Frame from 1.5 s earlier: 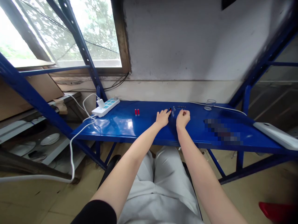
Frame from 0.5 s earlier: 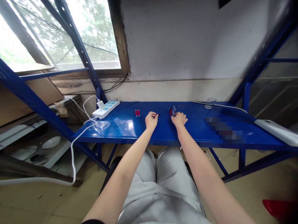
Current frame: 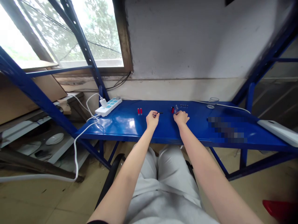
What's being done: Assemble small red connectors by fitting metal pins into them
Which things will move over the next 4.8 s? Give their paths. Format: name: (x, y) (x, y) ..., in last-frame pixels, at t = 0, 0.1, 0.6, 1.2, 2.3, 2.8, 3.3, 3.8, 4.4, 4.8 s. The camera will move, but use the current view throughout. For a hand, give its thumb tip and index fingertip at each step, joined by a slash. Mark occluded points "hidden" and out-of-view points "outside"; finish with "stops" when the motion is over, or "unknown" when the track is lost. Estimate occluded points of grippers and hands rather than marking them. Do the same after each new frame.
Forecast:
black connector sleeve: (160, 114) (159, 114) (160, 114) (161, 113) (163, 114) (163, 115) (163, 116) (165, 114) (147, 110) (144, 110)
metal pin: (176, 112) (176, 112) (165, 114) (165, 115) (165, 115) (165, 115) hidden hidden (147, 113) (145, 114)
left hand: (158, 114)/(158, 113) (158, 114)/(157, 113) (159, 115)/(158, 114) (159, 113)/(160, 111) (161, 114)/(162, 112) (162, 115)/(161, 114) (162, 115)/(162, 115) (165, 112)/(166, 112) (145, 108)/(147, 108) (143, 109)/(145, 109)
right hand: (176, 115)/(176, 114) (176, 114)/(176, 114) (168, 117)/(167, 117) (168, 117)/(167, 117) (167, 117)/(167, 118) (166, 117)/(167, 118) (166, 117)/(166, 118) (164, 116)/(165, 117) stops

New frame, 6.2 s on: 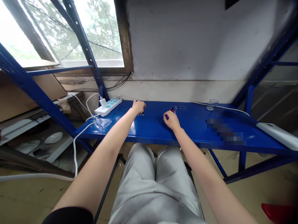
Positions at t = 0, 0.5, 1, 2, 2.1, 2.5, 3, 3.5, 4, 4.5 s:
red connector sleeve: (173, 110) (173, 110) (173, 110) (169, 112) (166, 112) (159, 114) (158, 117) (157, 116) (156, 114) (159, 114)
metal pin: hidden hidden hidden (175, 112) (175, 112) (175, 112) (174, 113) (165, 110) (163, 114) (164, 114)
left hand: (143, 110)/(146, 109) (150, 109)/(152, 106) (168, 116)/(171, 107) (166, 113)/(167, 113) (163, 113)/(164, 113) (158, 115)/(157, 115) (157, 116)/(157, 116) (156, 116)/(156, 116) (155, 115)/(154, 115) (156, 116)/(157, 113)
right hand: (165, 116)/(163, 117) (171, 113)/(170, 114) (182, 115)/(179, 113) (176, 118)/(173, 115) (175, 117)/(172, 115) (172, 116)/(172, 114) (171, 116)/(172, 114) (165, 115)/(164, 116) (167, 114)/(167, 114) (166, 113)/(167, 114)

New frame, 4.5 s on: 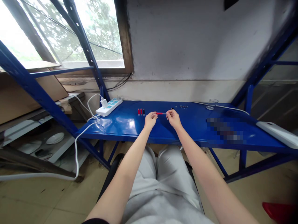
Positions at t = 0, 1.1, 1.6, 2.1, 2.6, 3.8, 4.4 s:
red connector sleeve: (160, 113) (166, 114) (153, 109) (148, 111) stops
metal pin: (164, 113) (168, 115) (153, 112) (148, 114) stops
left hand: (157, 116)/(157, 113) (165, 115)/(164, 113) (153, 108)/(154, 108) (147, 109)/(147, 110) (145, 109)/(146, 110) (147, 110)/(147, 110) (147, 110)/(147, 109)

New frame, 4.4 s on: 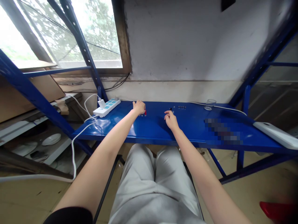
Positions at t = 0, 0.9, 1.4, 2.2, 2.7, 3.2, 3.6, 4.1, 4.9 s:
black connector sleeve: (170, 109) (170, 109) (172, 111) (157, 115) (155, 116) (156, 116) (156, 115) (160, 115) (158, 117)
metal pin: hidden (174, 112) (174, 112) (171, 111) (170, 110) (167, 111) (164, 113) (163, 115) (160, 117)
left hand: (145, 111)/(145, 110) (169, 114)/(170, 105) (171, 113)/(172, 108) (158, 115)/(157, 116) (157, 116)/(156, 117) (156, 116)/(156, 116) (156, 115)/(155, 115) (160, 117)/(159, 116) (157, 113)/(157, 115)
right hand: (167, 116)/(164, 113) (181, 114)/(178, 112) (181, 114)/(178, 112) (170, 115)/(170, 112) (170, 113)/(169, 111) (171, 109)/(171, 110) (167, 110)/(169, 112) (164, 113)/(166, 114) (161, 115)/(162, 119)

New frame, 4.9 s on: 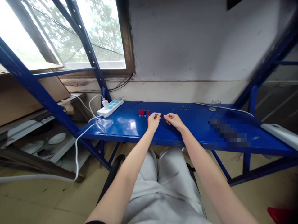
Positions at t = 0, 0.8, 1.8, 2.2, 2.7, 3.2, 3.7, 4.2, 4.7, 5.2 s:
black connector sleeve: (162, 117) (153, 114) stops
metal pin: (163, 117) hidden (152, 115) stops
left hand: (161, 113)/(161, 115) (143, 113)/(145, 113) (149, 114)/(151, 115) (156, 118)/(158, 121) (156, 118)/(158, 121) (156, 119)/(158, 121) (156, 118)/(157, 121) (155, 117)/(156, 120) (145, 115)/(148, 116) (144, 115)/(147, 116)
right hand: (165, 115)/(166, 119) (153, 115)/(154, 116) (155, 117)/(155, 115) (163, 116)/(164, 119) (163, 118)/(163, 122) (163, 119)/(162, 122) (162, 119)/(162, 122) (162, 119)/(162, 122) (155, 119)/(155, 116) (151, 115)/(152, 115)

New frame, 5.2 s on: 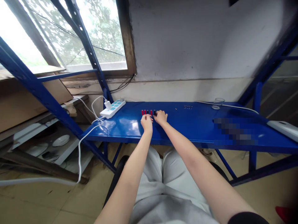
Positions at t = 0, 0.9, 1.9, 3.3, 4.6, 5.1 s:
black connector sleeve: (155, 113) (158, 116) (163, 116) (162, 116) (159, 116) (159, 116)
metal pin: (155, 116) (167, 115) (167, 116) (166, 116) (164, 116) (164, 115)
left hand: (147, 115)/(151, 116) (160, 117)/(160, 115) (161, 116)/(162, 115) (160, 114)/(161, 118) (157, 114)/(158, 117) (156, 114)/(157, 116)
right hand: (154, 116)/(155, 116) (170, 112)/(167, 115) (168, 113)/(170, 120) (168, 113)/(169, 120) (165, 115)/(165, 114) (165, 116)/(164, 114)

